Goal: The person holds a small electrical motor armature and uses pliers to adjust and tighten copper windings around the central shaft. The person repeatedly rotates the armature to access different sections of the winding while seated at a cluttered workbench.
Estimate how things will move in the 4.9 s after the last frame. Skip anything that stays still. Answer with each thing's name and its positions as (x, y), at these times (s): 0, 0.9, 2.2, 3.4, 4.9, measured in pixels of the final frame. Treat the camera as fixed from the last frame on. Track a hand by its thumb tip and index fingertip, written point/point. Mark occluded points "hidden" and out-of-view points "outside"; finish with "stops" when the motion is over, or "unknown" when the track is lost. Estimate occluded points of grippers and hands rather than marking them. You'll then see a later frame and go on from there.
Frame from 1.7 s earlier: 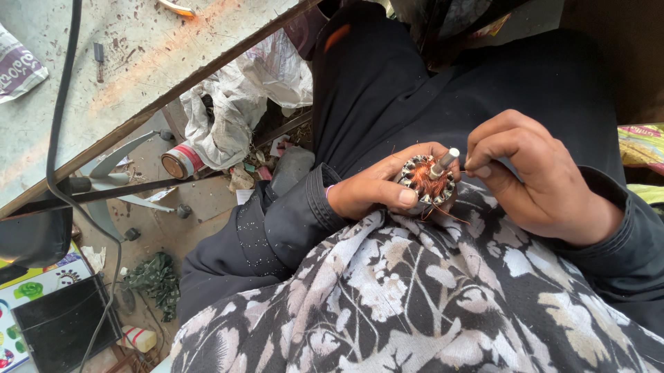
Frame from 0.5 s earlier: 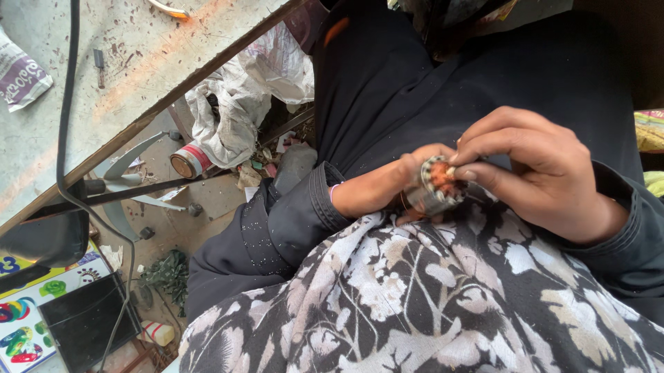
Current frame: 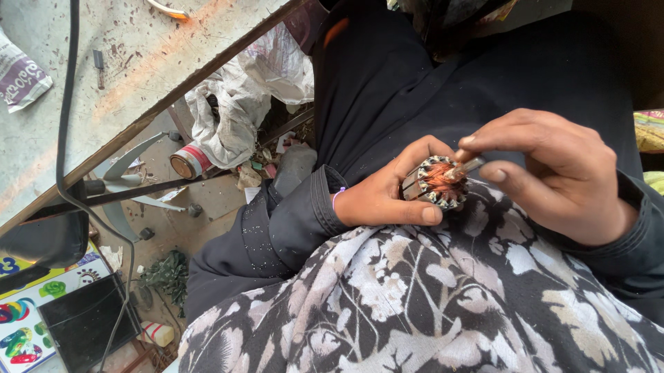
small motor armature with copper windings: (435, 181) (427, 190) (425, 190) (425, 173) (413, 183)
left hand: (438, 216)/(453, 169) (420, 212)/(451, 176) (407, 188)/(452, 181) (397, 131)/(453, 161) (399, 131)/(431, 196)
right hand: (480, 172)/(473, 142) (473, 179)/(461, 163) (465, 213)/(453, 153) (474, 175)/(472, 150) (442, 171)/(427, 143)

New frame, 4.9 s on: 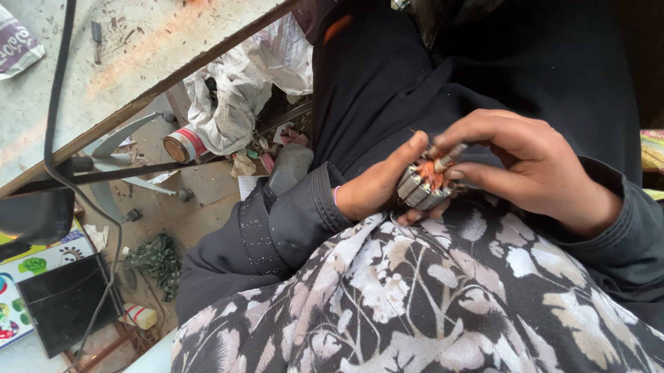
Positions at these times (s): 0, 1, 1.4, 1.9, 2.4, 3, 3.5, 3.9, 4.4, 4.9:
small motor armature with copper windings: (425, 182) (407, 169) (408, 170) (405, 148) (409, 141) (402, 141) (404, 132) (425, 152) (428, 159) (427, 169)
left hand: (414, 129)/(440, 197) (416, 201)/(412, 140) (420, 200)/(413, 141) (395, 158)/(402, 119) (390, 136)/(414, 124) (389, 136)/(411, 119) (412, 148)/(411, 107) (438, 184)/(429, 124) (444, 194)/(427, 130) (442, 207)/(443, 139)
right hand: (456, 172)/(443, 143) (449, 204)/(446, 161) (444, 180)/(446, 162) (435, 196)/(432, 180) (438, 144)/(440, 136) (428, 121)/(433, 111) (451, 129)/(448, 98) (462, 147)/(446, 109) (466, 135)/(453, 125) (465, 165)/(445, 122)

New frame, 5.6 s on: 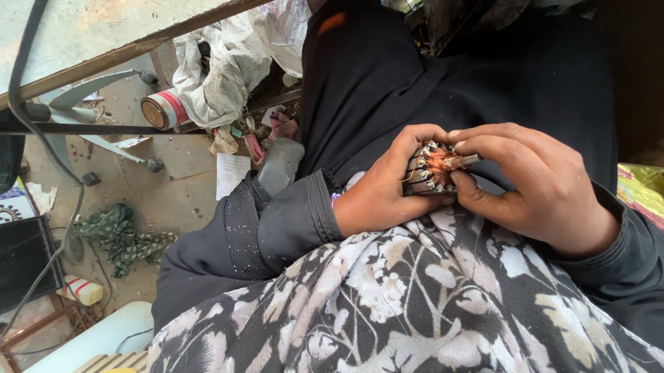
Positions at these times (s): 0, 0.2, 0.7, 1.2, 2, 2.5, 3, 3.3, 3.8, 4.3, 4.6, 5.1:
left hand: (450, 202)/(444, 135) (451, 201)/(443, 133) (448, 202)/(445, 134) (440, 196)/(439, 132) (430, 204)/(439, 148) (433, 198)/(439, 140) (440, 198)/(441, 132) (436, 206)/(450, 147) (438, 202)/(445, 146) (434, 196)/(441, 145) (418, 181)/(448, 148) (427, 184)/(443, 137)
right hand: (454, 173)/(462, 144) (450, 170)/(461, 142) (465, 139)/(467, 128) (453, 169)/(459, 141) (471, 170)/(465, 153) (457, 169)/(459, 154) (459, 165)/(463, 149) (471, 161)/(472, 151) (483, 154)/(481, 146) (486, 152)/(483, 143) (482, 153)/(483, 144) (474, 173)/(465, 158)

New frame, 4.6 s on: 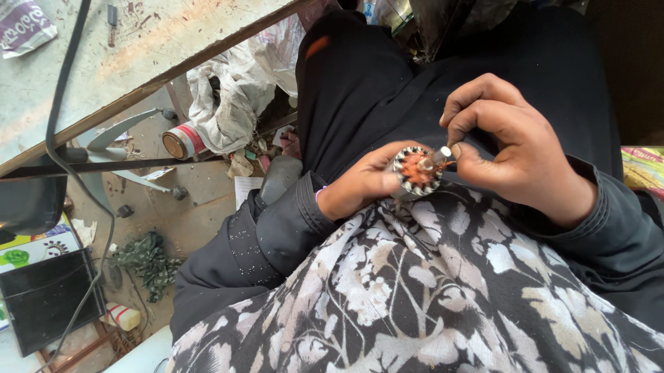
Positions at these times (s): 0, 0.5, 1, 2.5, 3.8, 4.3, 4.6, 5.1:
small motor armature with copper windings: (417, 171) (404, 163) (402, 160) (399, 164) (398, 154) (400, 156) stops
left hand: (398, 186)/(429, 151) (406, 188)/(423, 140) (405, 182)/(422, 139) (400, 188)/(424, 150) (398, 171)/(419, 146) (401, 173)/(423, 140) (401, 174)/(422, 142) (403, 181)/(425, 146)
right hand: (458, 152)/(457, 144) (452, 173)/(441, 159) (447, 152)/(439, 139) (446, 122)/(451, 117) (441, 139)/(458, 131) (437, 137)/(435, 130) (440, 149)/(436, 142) (440, 129)/(436, 119)

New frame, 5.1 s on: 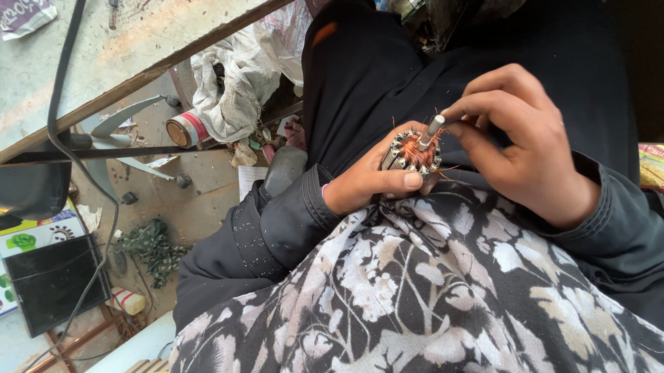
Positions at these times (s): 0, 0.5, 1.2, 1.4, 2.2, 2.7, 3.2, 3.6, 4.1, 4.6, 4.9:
small motor armature with copper windings: (413, 154) (414, 151) (412, 152) (411, 153) (406, 168) (409, 169) (406, 167) (402, 160) (405, 155) (403, 140) (418, 153)
left hand: (415, 176)/(438, 140) (415, 170)/(435, 136) (412, 172)/(435, 138) (408, 175)/(433, 144) (415, 204)/(429, 147) (423, 209)/(424, 150) (419, 205)/(423, 146) (416, 195)/(416, 132) (413, 187)/(418, 126) (390, 129)/(428, 146) (410, 145)/(444, 141)
right hand: (456, 123)/(453, 111) (459, 139)/(458, 132) (465, 149)/(471, 135) (464, 173)/(448, 162) (455, 190)/(448, 166) (450, 182)/(450, 170) (475, 158)/(485, 143) (432, 174)/(440, 154) (447, 167)/(453, 155) (443, 155)/(445, 144) (444, 123)/(452, 114)

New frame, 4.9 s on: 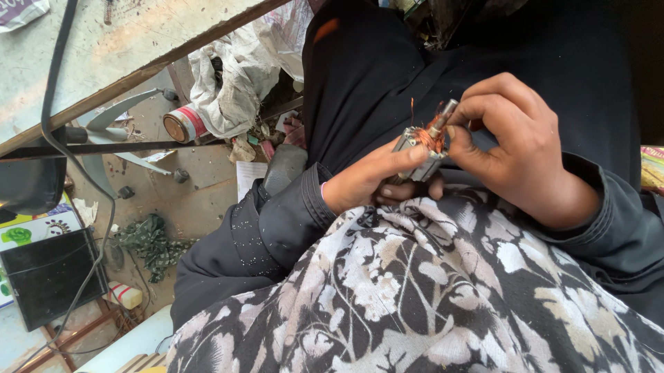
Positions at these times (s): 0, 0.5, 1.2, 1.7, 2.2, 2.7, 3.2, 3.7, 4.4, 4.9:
small motor armature with copper windings: (421, 151) (398, 127) (399, 113) (395, 110) (413, 130) (411, 126) (414, 135) (418, 135) (426, 150) (442, 163)
left hand: (414, 143)/(447, 140) (381, 106)/(419, 122) (366, 98)/(424, 104) (360, 100)/(422, 98) (390, 128)/(432, 105) (397, 137)/(426, 101) (397, 148)/(433, 108) (404, 153)/(421, 108) (432, 182)/(431, 125) (443, 200)/(451, 133)
right hand: (448, 122)/(457, 112) (417, 162)/(414, 136) (434, 149)/(434, 135) (458, 144)/(456, 127) (462, 180)/(442, 172) (452, 229)/(434, 191) (474, 152)/(473, 132) (457, 189)/(456, 156) (452, 181)/(450, 168) (453, 180)/(459, 164)

